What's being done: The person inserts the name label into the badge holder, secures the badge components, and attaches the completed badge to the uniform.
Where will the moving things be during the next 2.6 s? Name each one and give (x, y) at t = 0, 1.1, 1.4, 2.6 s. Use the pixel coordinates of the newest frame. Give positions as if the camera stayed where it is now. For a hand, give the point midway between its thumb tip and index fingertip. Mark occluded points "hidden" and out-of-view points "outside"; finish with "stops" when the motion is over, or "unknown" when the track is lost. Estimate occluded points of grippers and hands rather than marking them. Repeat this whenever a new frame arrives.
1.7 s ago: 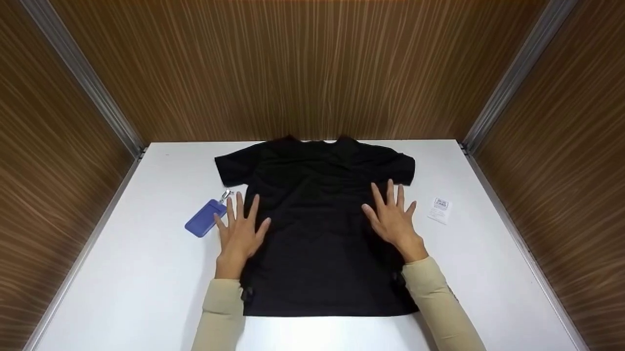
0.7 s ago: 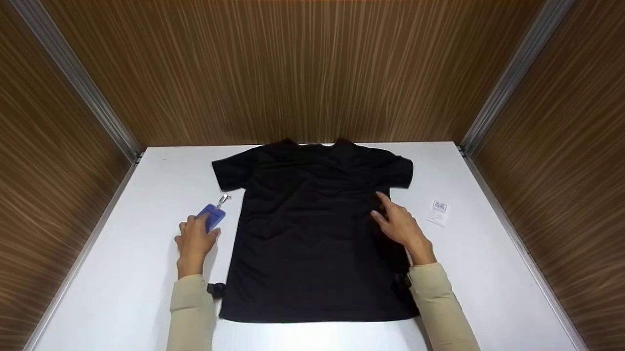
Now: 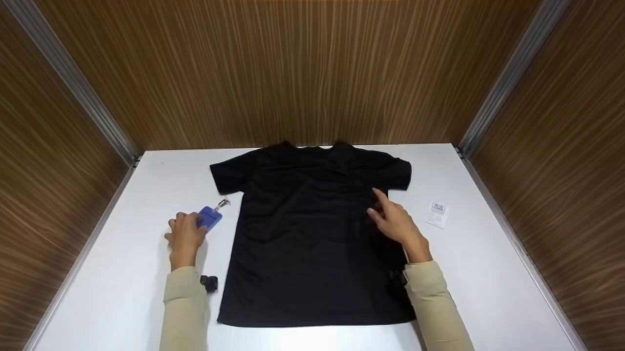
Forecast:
blue plastic badge holder: (203, 221) (205, 226) (208, 231) (246, 211)
metal clip with clear strap: (223, 204) (224, 205) (231, 211) (275, 198)
left hand: (209, 220) (207, 219) (205, 217) (240, 199)

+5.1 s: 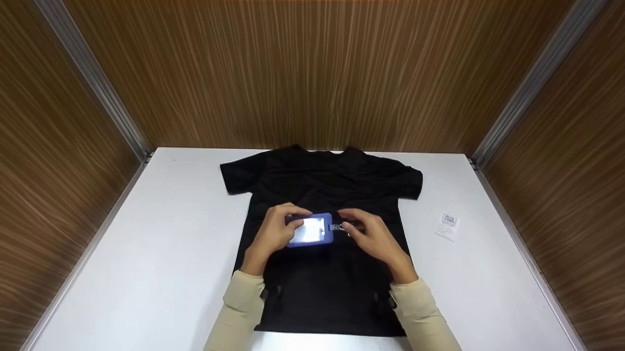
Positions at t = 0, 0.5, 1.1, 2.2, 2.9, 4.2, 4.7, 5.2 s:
blue plastic badge holder: (310, 230) (309, 230) (313, 232) (314, 232) (315, 232) (319, 226) (334, 234) (327, 224)
left hand: (311, 215) (311, 215) (315, 218) (315, 218) (317, 218) (317, 220) (318, 221) (327, 222)
right hand: (346, 216) (345, 223) (345, 230) (349, 232) (349, 233) (351, 218) (347, 219) (345, 223)

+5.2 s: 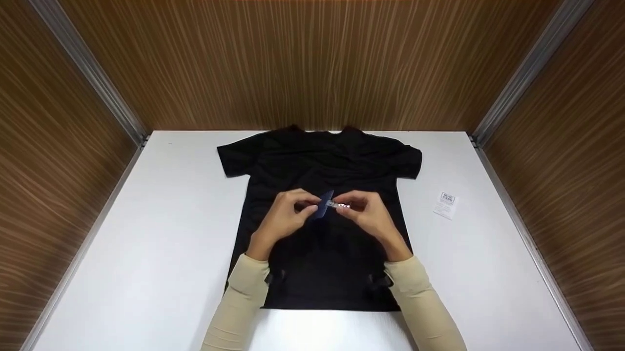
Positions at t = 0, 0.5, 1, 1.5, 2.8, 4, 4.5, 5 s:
metal clip with clear strap: (338, 205) (335, 208) (331, 210) (332, 210) (329, 210) stops
right hand: (341, 203) (340, 205) (339, 209) (337, 209) stops

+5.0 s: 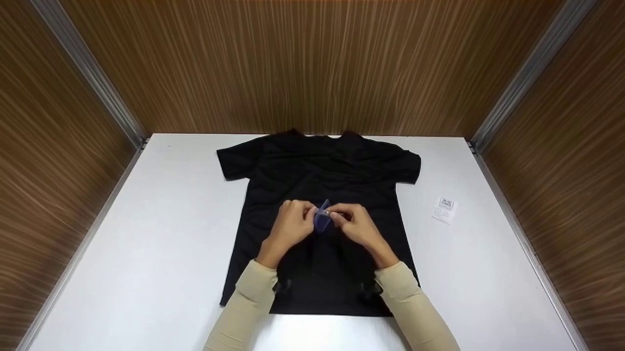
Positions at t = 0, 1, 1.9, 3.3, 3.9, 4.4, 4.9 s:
blue plastic badge holder: (322, 217) (324, 215) (329, 215) (324, 206) (326, 205) stops
metal clip with clear strap: (326, 213) (328, 211) (332, 208) (348, 199) stops
left hand: (322, 208) (325, 204) (331, 209) (335, 206) (333, 208) (328, 208) (326, 206)
right hand: (333, 212) (337, 210) (341, 206) (354, 197) stops

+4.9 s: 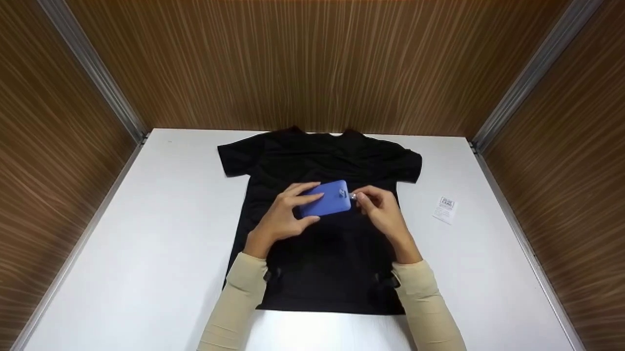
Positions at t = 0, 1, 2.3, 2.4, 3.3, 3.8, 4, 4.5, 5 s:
right hand: (359, 193) (360, 195) (359, 196) (360, 196) (364, 201) (369, 196) stops

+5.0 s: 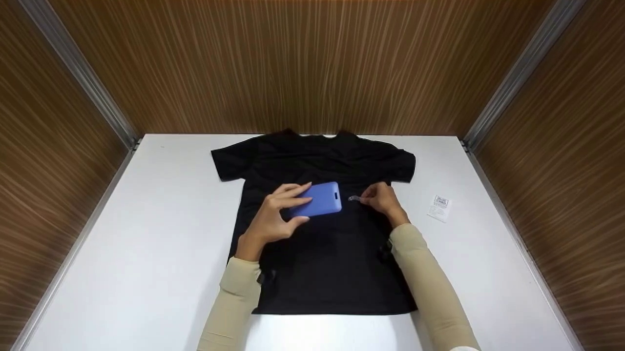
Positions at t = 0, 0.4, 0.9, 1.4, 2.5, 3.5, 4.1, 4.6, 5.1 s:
blue plastic badge holder: (315, 200) (316, 199) (316, 199) (315, 200) (317, 201) (322, 205) (325, 207) stops
left hand: (316, 206) (316, 207) (316, 206) (316, 206) (317, 207) (322, 211) (326, 214) (323, 201) (321, 202)
right hand: (368, 198) (367, 196) (367, 192) (363, 191) (362, 194) (350, 194) (346, 199) stops

